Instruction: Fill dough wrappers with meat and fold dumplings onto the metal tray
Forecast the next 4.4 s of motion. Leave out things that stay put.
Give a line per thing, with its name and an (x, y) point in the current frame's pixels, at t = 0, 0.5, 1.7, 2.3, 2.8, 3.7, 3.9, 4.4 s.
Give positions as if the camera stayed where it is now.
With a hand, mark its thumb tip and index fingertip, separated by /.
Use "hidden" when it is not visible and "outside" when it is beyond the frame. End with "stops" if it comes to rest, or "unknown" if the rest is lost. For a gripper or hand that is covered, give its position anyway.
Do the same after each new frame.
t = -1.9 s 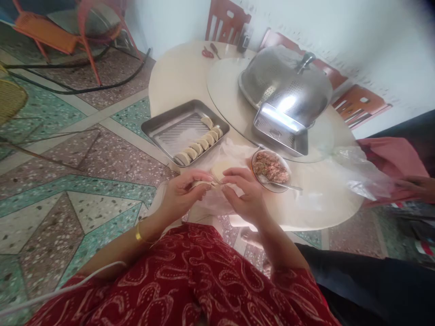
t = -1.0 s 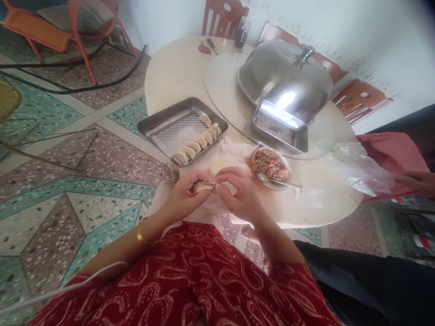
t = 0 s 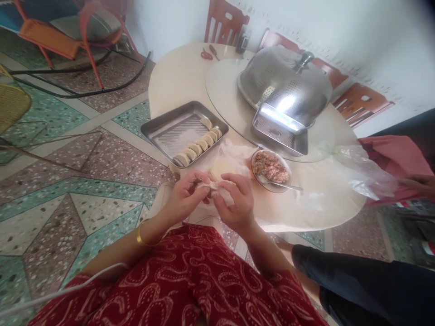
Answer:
folded dumpling: (210, 187) (214, 188) (234, 212) (235, 209) (235, 210) (234, 211) (235, 212) (231, 207)
left hand: (212, 188)/(207, 186) (217, 189)/(214, 185) (233, 216)/(237, 212) (235, 208)/(235, 206) (236, 211)/(238, 211) (234, 209)/(237, 210) (236, 211)/(240, 210) (229, 202)/(227, 204)
right hand: (217, 192)/(214, 188) (219, 195)/(217, 186) (240, 181)/(220, 175) (236, 184)/(228, 176) stops

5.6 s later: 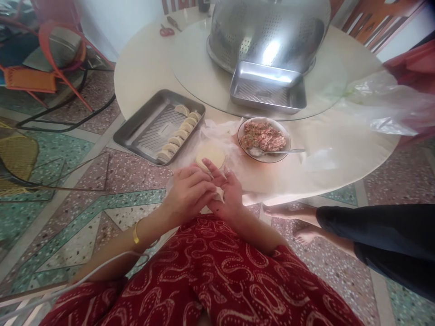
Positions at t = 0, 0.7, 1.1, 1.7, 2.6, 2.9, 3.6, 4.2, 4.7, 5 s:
left hand: (216, 192)/(214, 193) (219, 194)/(221, 193) (219, 195)/(219, 194) (212, 192)/(211, 190) (209, 193)/(206, 192) (208, 194)/(205, 191) (205, 192)/(204, 194) stops
right hand: (223, 167)/(204, 161) (220, 167)/(203, 162) (219, 164)/(202, 163) (225, 166)/(207, 161) (233, 167)/(217, 159) (232, 167)/(217, 159) (228, 168)/(213, 161) stops

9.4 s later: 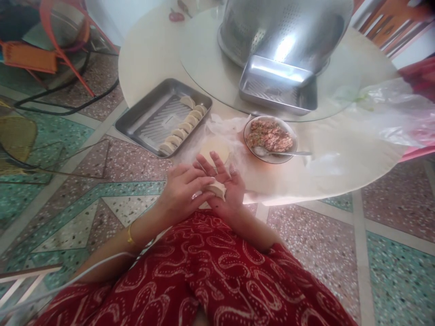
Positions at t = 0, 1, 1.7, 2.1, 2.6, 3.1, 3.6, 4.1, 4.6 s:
left hand: (213, 191)/(213, 182) (222, 196)/(223, 186) (221, 193)/(221, 187) (222, 192)/(221, 193) (225, 195)/(227, 196) (223, 193)/(226, 187) (215, 190)/(215, 184) (213, 189)/(210, 183) (209, 188)/(205, 187)
right hand: (230, 164)/(212, 154) (230, 163)/(210, 156) (228, 163)/(209, 157) (228, 163)/(208, 156) (227, 164)/(209, 156) (230, 163)/(211, 155) (233, 162)/(214, 153) (237, 163)/(219, 153) (243, 163)/(226, 151)

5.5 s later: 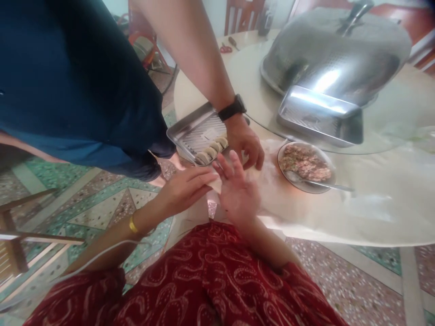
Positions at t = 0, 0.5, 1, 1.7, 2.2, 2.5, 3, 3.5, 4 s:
folded dumpling: (215, 184) hidden hidden hidden (221, 125) stops
left hand: (209, 186)/(217, 179) (207, 123)/(210, 120) (221, 127)/(224, 128) (223, 127)/(229, 128) (221, 125)/(225, 120) (209, 121)/(210, 125) (235, 176)/(232, 177) (233, 169)/(236, 168) (240, 166)/(236, 171)

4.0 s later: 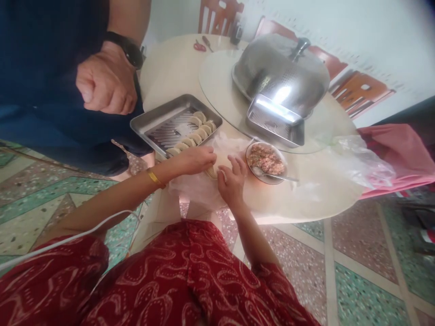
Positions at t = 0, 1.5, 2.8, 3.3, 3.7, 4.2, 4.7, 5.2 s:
round dough wrapper: (219, 166) (216, 152) (209, 188) (203, 185) (197, 182) (198, 198) (208, 204) (208, 202)
right hand: (221, 172)/(216, 170) (226, 164)/(220, 165) (214, 204)/(211, 199) (210, 202)/(208, 204) (211, 198)/(207, 199) (214, 191)/(209, 185) (216, 188)/(216, 191) (282, 184)/(283, 179)

